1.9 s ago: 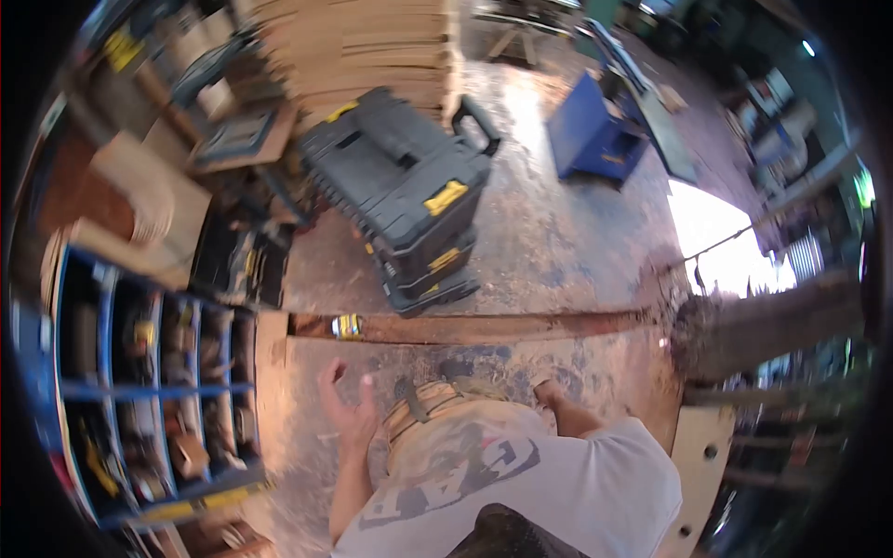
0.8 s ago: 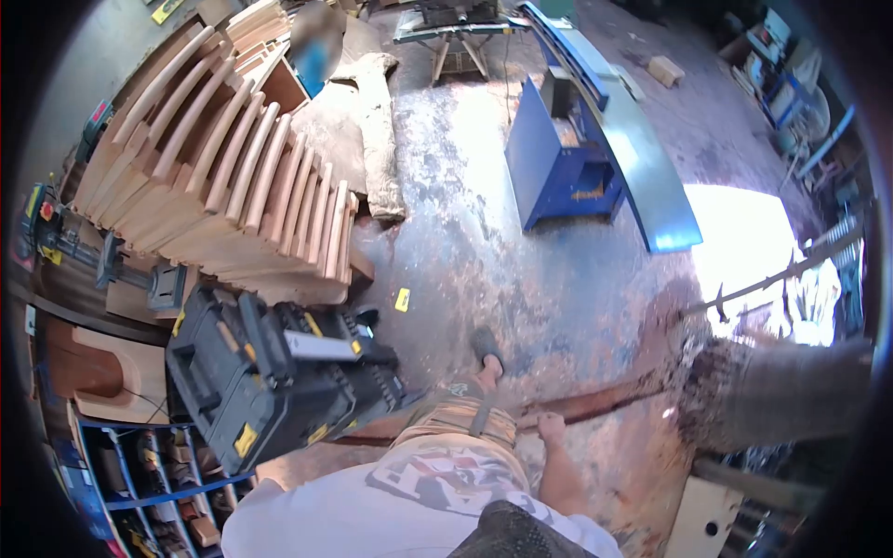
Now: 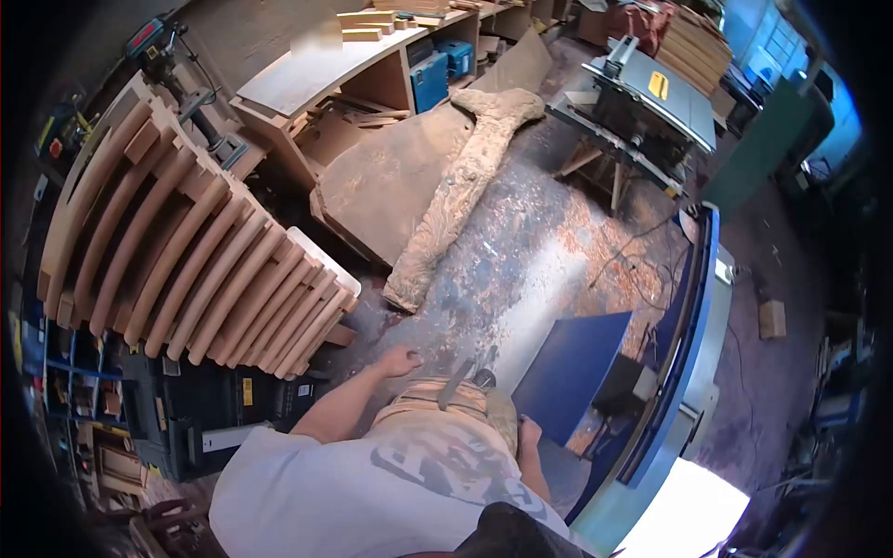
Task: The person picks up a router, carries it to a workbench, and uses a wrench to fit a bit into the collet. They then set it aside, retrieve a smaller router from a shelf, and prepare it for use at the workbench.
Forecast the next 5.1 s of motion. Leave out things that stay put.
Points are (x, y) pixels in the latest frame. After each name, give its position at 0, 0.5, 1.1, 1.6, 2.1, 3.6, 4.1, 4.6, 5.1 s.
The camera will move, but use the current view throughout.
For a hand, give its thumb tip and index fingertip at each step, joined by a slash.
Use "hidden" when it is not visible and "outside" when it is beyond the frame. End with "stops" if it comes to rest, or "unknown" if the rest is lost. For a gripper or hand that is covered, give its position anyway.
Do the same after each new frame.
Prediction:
grey Skil tool case: (420, 52) (420, 52) (420, 52) (418, 74) (435, 64) (470, 68) (385, 43) (333, 50) (341, 48)
left hand: (422, 362)/(416, 351) (414, 251)/(412, 260) (379, 38)/(370, 40) (376, 43)/(369, 44) (376, 44)/(369, 44) (459, 91)/(458, 99) (370, 65)/(372, 72) (300, 71)/(300, 85) (439, 58)/(430, 58)
right hand: (520, 416)/(519, 417) (549, 195)/(549, 205) (470, 62)/(471, 72) (422, 51)/(426, 52) (440, 49)/(440, 54) (516, 75)/(509, 79) (431, 39)/(422, 46) (381, 39)/(381, 49) (439, 51)/(441, 58)

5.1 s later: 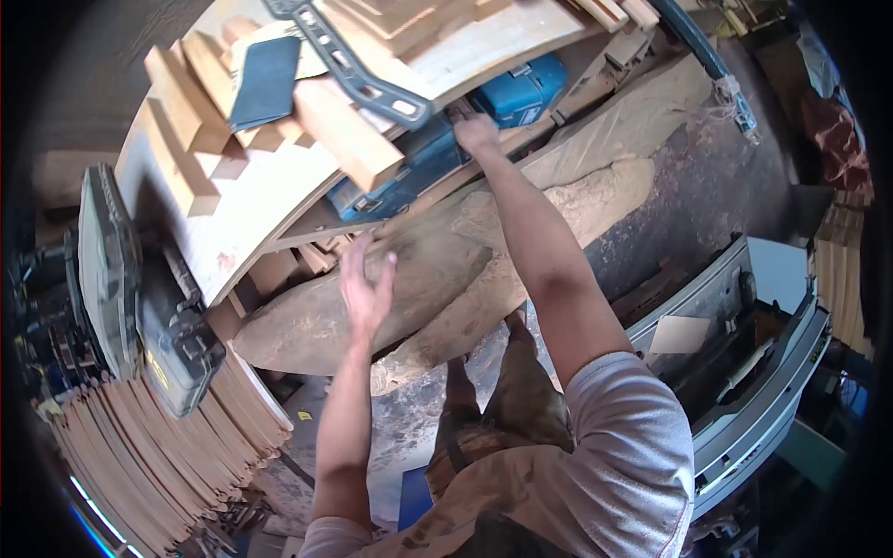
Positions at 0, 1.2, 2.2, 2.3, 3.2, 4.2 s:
large blue tool case: (402, 174) (423, 144) hidden hidden (412, 171) (401, 171)
left hand: (387, 256)/(367, 239) (436, 171)/(405, 122) (381, 184)/(358, 185) (380, 188)/(360, 187) (374, 177)/(356, 167) (433, 193)/(402, 157)
right hand: (450, 109)/(457, 116) (392, 64)/(394, 41) (387, 163)/(367, 144) (386, 164)/(366, 145) (400, 134)/(404, 90) (654, 288)/(630, 229)

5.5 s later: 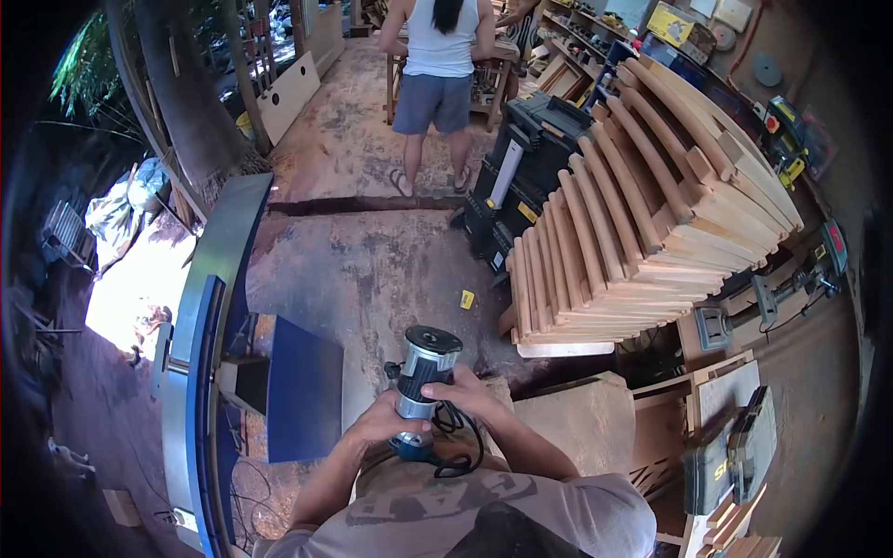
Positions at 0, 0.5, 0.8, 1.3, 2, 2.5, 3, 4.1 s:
small silver and teal trim router: (423, 386) (364, 228) (347, 174) (357, 112) (380, 107) (377, 110) (388, 97) (439, 45)
left hand: (429, 427)/(431, 400) (385, 240)/(381, 226) (361, 176)/(361, 171) (360, 118)/(365, 118) (379, 114)/(375, 114) (371, 118)/(365, 111) (363, 100)/(366, 103) (426, 38)/(431, 44)
right hand: (421, 393)/(414, 363) (449, 209)/(445, 210) (444, 158)/(444, 156) (357, 116)/(359, 117) (368, 105)/(374, 107) (369, 108)/(374, 110) (381, 96)/(388, 97) (435, 47)/(436, 51)

